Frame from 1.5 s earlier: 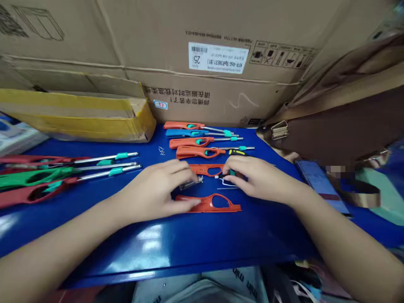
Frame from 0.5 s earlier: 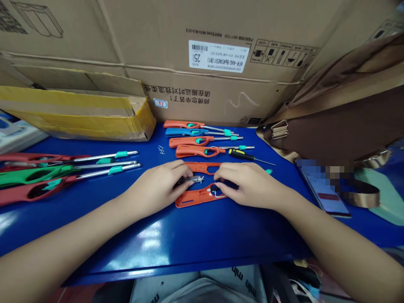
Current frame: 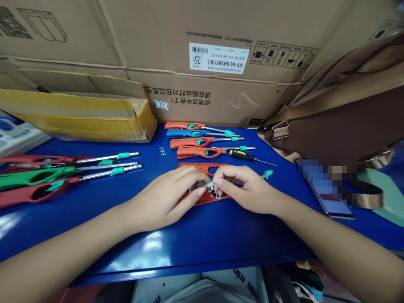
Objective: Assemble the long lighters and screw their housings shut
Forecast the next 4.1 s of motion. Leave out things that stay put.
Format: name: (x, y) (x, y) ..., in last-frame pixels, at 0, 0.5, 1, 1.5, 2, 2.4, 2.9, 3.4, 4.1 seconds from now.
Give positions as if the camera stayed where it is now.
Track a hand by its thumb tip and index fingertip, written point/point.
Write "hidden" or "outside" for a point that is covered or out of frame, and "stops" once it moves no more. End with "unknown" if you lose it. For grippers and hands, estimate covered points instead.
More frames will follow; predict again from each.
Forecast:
small clear gas tank: (203, 187) (203, 192) (204, 195) (206, 201) (206, 203) (206, 204) (202, 191) (201, 189) (191, 178)
metal nozzle tube with wired igniter: (261, 178) (255, 181) (253, 181) (254, 180) (252, 180) (252, 180) (254, 179) (257, 179) (250, 184)
left hand: (202, 191)/(206, 187) (209, 197)/(199, 203) (209, 199)/(202, 208) (212, 207)/(204, 214) (212, 211)/(207, 216) (212, 214)/(209, 218) (206, 198)/(202, 204) (203, 195)/(202, 196) (193, 180)/(199, 175)
right hand: (213, 184)/(218, 193) (203, 186)/(218, 198) (205, 190)/(220, 203) (210, 192)/(222, 208) (210, 194)/(223, 211) (210, 197)/(224, 212) (207, 182)/(215, 195) (209, 178)/(221, 192) (242, 184)/(241, 183)

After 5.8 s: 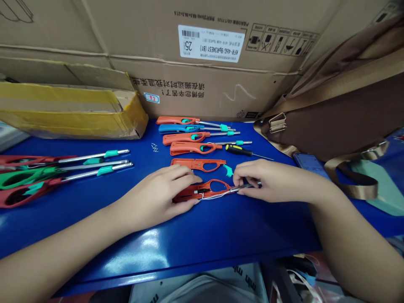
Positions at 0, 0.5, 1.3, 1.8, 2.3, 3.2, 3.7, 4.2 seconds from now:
orange lighter housing half: (202, 191) (201, 189) (200, 190) (198, 191) (197, 195) (196, 200) stops
metal nozzle tube with wired igniter: (245, 187) (242, 186) (234, 187) (231, 190) (229, 194) (233, 198) stops
left hand: (196, 198)/(203, 185) (191, 196)/(197, 188) (190, 197)/(195, 190) (187, 196)/(194, 190) (189, 200)/(197, 193) (192, 193)/(196, 194) (195, 198)/(195, 198) (197, 193)/(195, 194)
right hand: (243, 191)/(241, 192) (241, 189)/(241, 188) (237, 184)/(241, 191) (232, 189)/(240, 192) (226, 194)/(235, 194) (225, 201)/(221, 201) (226, 199)/(223, 200) (223, 208)/(224, 203)

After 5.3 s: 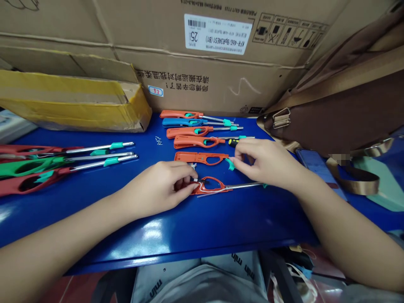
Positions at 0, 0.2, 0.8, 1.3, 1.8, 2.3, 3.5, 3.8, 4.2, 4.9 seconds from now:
metal nozzle tube with wired igniter: (247, 185) (247, 185) (247, 185) (247, 185) (247, 185) (247, 185) (247, 185) (247, 185) (243, 185) (236, 185)
teal plastic trigger: (230, 164) (230, 162) (220, 167) (209, 171) (209, 172) (205, 169) (209, 174) (208, 173) (206, 173) (209, 179)
left hand: (195, 186)/(198, 184) (196, 187)/(198, 181) (203, 182)/(211, 153) (199, 179)/(204, 178) (206, 178)/(205, 175) (200, 171)/(198, 179) (208, 165)/(204, 171) (208, 173)/(202, 183) (202, 174)/(202, 181) (194, 179)/(196, 179)
right hand: (234, 161)/(241, 165) (231, 168)/(243, 164) (223, 165)/(230, 175) (212, 172)/(218, 172) (212, 177)/(208, 175) (206, 186)/(206, 172) (206, 184)/(204, 170) (209, 182)/(206, 168) (216, 178)/(214, 181) (221, 181)/(223, 187)

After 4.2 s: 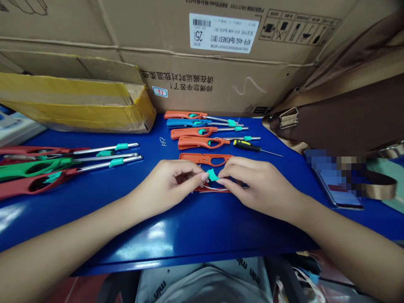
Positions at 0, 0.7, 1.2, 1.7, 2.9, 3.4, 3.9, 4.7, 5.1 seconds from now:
left hand: (207, 176)/(207, 183) (199, 181)/(201, 181) (199, 179)/(201, 181) (200, 180)/(203, 182) (202, 186)/(207, 184) (201, 189)/(206, 185) (202, 189)/(206, 187) (202, 191)/(205, 185) (204, 193)/(201, 191)
right hand: (221, 180)/(220, 183) (226, 183)/(228, 189) (224, 186)/(224, 190) (224, 184)/(224, 190) (225, 183)/(227, 191) (223, 183)/(225, 190) (222, 183)/(223, 190) (225, 187)/(225, 193) (227, 188)/(230, 195)

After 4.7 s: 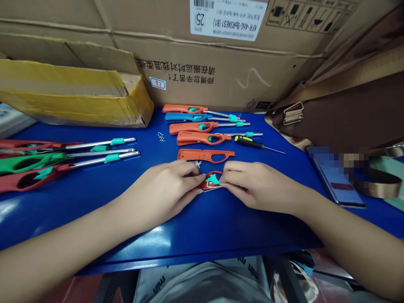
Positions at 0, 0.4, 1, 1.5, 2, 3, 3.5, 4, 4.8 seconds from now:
metal nozzle tube with wired igniter: hidden hidden hidden hidden hidden (269, 173) (248, 182) hidden hidden
left hand: (202, 189)/(205, 182) (204, 191)/(201, 189) (203, 193)/(201, 189) (202, 192)/(203, 190) (202, 191)/(202, 186) (203, 187)/(200, 184) (197, 187)/(199, 185) (204, 186)/(207, 178) (205, 182)/(206, 176)
right hand: (226, 185)/(226, 191) (228, 186)/(232, 193) (227, 185)/(227, 191) (221, 184)/(223, 189) (224, 174)/(230, 181) (221, 194)/(222, 196) (227, 185)/(221, 183) (224, 184)/(225, 187) (223, 185)/(227, 187)

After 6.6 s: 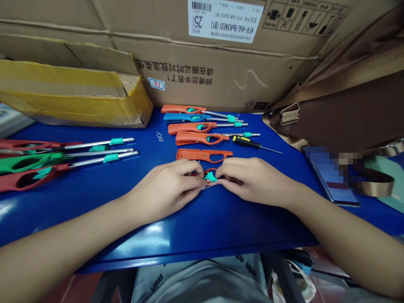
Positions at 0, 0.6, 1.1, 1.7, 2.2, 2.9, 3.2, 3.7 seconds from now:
orange lighter housing half: (207, 178) (206, 176) (206, 176) (207, 176) (198, 179) (200, 179) stops
small clear gas tank: (196, 163) (196, 163) (196, 163) (196, 163) (196, 163) (190, 165) (198, 174) (198, 175)
metal nozzle tube with wired igniter: hidden (271, 171) (234, 178) (253, 174) (270, 171) (274, 171) stops
left hand: (203, 187)/(207, 190) (202, 185)/(208, 185) (203, 186)/(207, 189) (203, 187)/(208, 189) (186, 161)/(185, 159) (189, 165)/(185, 167) (202, 173)/(195, 186) (204, 167)/(190, 185)
right hand: (220, 180)/(219, 182) (219, 185)/(218, 184) (224, 178)/(222, 182) (227, 185)/(227, 191) (217, 188)/(210, 185) (217, 182)/(215, 185) (216, 180)/(219, 183) (214, 181)/(217, 180)

